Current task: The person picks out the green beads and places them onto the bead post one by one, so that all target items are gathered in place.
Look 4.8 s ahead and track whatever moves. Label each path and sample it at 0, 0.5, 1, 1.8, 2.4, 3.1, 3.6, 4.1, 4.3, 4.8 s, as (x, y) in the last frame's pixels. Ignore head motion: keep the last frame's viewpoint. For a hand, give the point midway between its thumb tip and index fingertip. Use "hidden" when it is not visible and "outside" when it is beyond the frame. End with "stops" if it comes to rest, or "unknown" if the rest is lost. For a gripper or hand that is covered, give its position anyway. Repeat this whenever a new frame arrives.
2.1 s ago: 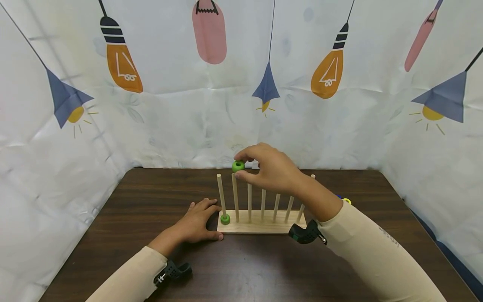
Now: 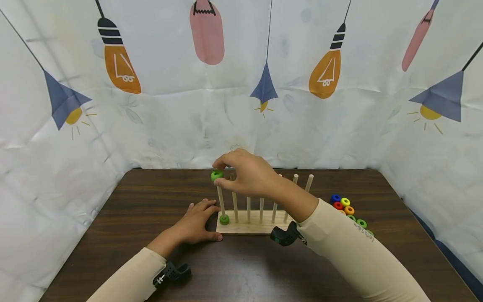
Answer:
green ring bead: (217, 175) (224, 216) stops
right hand: (202, 178) (209, 175) (235, 170) (276, 170) (300, 177) (320, 194) (327, 204) (335, 215) (336, 219) (343, 225)

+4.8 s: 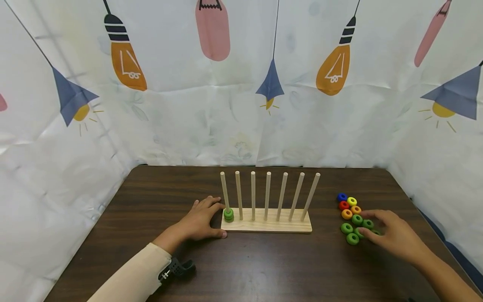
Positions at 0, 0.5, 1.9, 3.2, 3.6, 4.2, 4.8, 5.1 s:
green ring bead: (377, 233) (377, 233) (376, 232) (370, 198) (367, 192) (359, 182) (351, 176) (348, 173)
right hand: (350, 225) (359, 231) (365, 234) (360, 200) (356, 194) (348, 186) (340, 179) (337, 177)

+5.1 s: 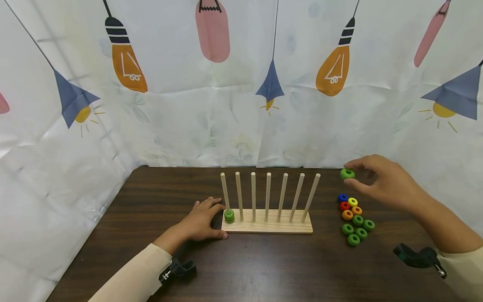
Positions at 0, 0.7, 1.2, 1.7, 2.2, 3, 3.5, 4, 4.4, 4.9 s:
green ring bead: (347, 174) (338, 169) (331, 167) (324, 167) (318, 168) (310, 168) (304, 168) (297, 168) (291, 168) (286, 168)
right hand: (337, 178) (327, 174) (320, 171) (315, 171) (309, 171) (300, 171) (293, 171) (285, 172) (280, 172) (274, 172)

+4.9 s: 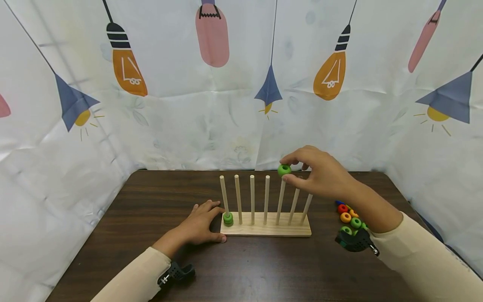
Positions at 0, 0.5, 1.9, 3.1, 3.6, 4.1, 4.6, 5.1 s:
green ring bead: (285, 170) (278, 171) (261, 172) (249, 172) (243, 171) (240, 171) (234, 171) (229, 171)
right hand: (272, 174) (266, 174) (248, 175) (236, 175) (230, 175) (226, 175) (220, 175) (215, 175)

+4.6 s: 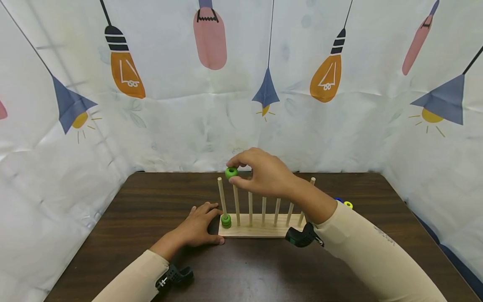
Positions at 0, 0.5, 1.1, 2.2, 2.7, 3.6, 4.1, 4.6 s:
green ring bead: (232, 173) (227, 173) (222, 173) (225, 215) stops
right hand: (218, 176) (212, 176) (208, 177) (216, 176) (244, 173) (287, 179) (307, 189) (319, 202)

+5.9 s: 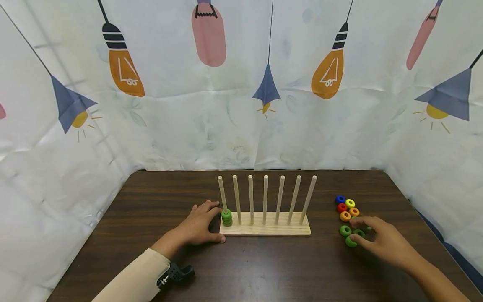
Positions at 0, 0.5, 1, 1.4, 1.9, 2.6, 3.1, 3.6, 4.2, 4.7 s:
green ring bead: (359, 233) (359, 233) (359, 233) (361, 234) (362, 233) (362, 225) (360, 212) (359, 200) (356, 189) (353, 181)
right hand: (341, 233) (344, 241) (342, 244) (347, 242) (352, 239) (351, 229) (348, 216) (349, 204) (346, 193) (342, 185)

